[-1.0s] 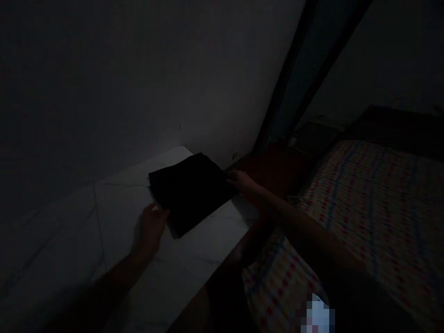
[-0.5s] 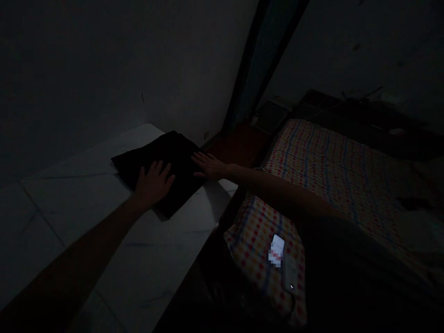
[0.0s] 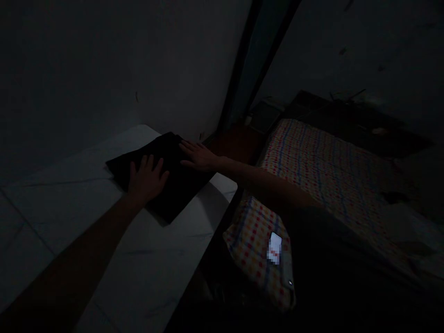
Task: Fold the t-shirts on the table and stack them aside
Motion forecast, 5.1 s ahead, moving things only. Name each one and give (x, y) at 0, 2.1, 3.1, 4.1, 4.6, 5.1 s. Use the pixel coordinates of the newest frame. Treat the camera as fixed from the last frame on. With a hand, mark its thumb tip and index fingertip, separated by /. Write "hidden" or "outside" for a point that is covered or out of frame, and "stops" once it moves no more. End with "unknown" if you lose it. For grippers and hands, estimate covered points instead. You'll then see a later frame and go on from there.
right hand: (180, 166)/(178, 147) outside unknown

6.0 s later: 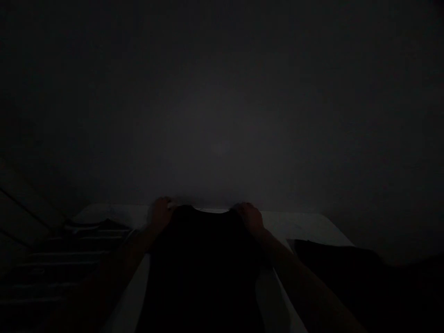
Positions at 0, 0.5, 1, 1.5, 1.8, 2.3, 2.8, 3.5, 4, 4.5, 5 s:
black short-sleeved t-shirt: (205, 277) (206, 302) (201, 310) (204, 330) outside outside (205, 330) (206, 281) (206, 281) (206, 315) (210, 321)
left hand: (174, 206)/(172, 203) outside outside outside unknown
right hand: (238, 210)/(238, 208) outside outside outside unknown

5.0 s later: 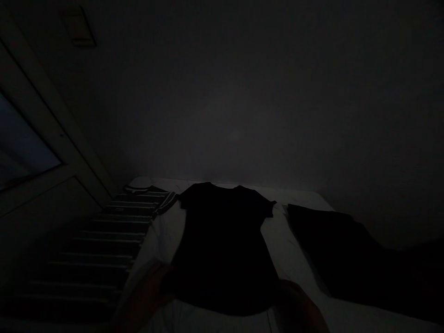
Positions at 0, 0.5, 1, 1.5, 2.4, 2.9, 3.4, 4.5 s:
left hand: (166, 292)/(173, 270) (163, 274)/(168, 270) (156, 281)/(161, 275) (189, 250)/(191, 247) (276, 208)/(269, 206) (279, 209)/(274, 208) (205, 291)/(207, 276) (164, 304)/(175, 301)
right hand: (280, 298)/(270, 285) (286, 291)/(282, 280) (304, 305)/(302, 292) (294, 327)/(280, 314) (288, 320)/(278, 320) outside/(290, 326) outside/(289, 308) outside/(303, 322)

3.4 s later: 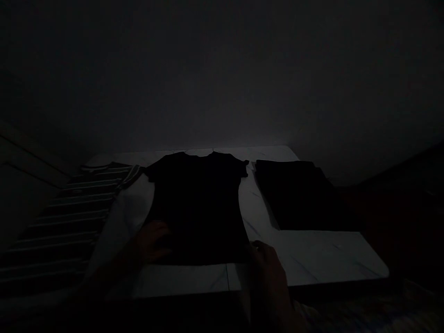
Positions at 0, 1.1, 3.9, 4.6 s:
left hand: (169, 247)/(172, 236) (131, 265)/(144, 259) (127, 234)/(134, 224) (179, 165)/(179, 158)
right hand: (258, 265)/(244, 245) (262, 261)/(255, 251) (180, 152)/(180, 150) (212, 166)/(214, 157)

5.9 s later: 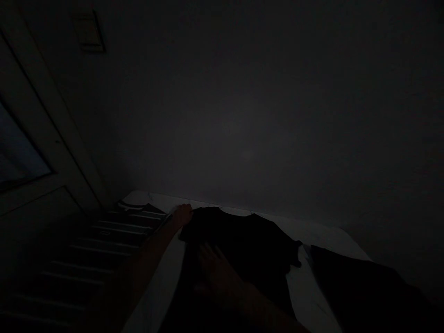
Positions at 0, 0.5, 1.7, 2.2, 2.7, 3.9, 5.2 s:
black short-sleeved t-shirt: (237, 273) (235, 280) (232, 287) (244, 292) (245, 307) (247, 303) (252, 313)
right hand: (196, 290)/(195, 254) (183, 300)/(184, 263) (206, 211)/(205, 205) (236, 221)/(236, 223) (227, 231)/(234, 231) (229, 231)/(229, 227) outside

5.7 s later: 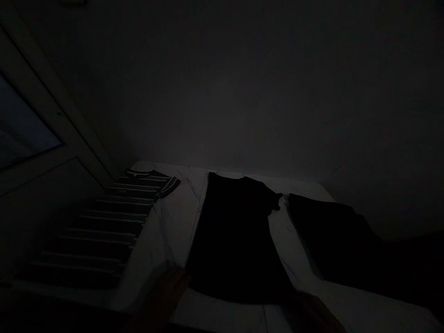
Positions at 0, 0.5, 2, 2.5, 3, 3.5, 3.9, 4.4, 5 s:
black short-sleeved t-shirt: (236, 238) (238, 242) (232, 218) (232, 218) (232, 219) (234, 221) (238, 233) stops
left hand: (170, 286)/(190, 277) (196, 240)/(202, 238) (211, 177)/(211, 177) (211, 177)/(210, 177) (213, 175)/(214, 175) (219, 191)/(221, 182) (205, 210)/(208, 196) (202, 267)/(208, 242) (194, 284)/(202, 259)

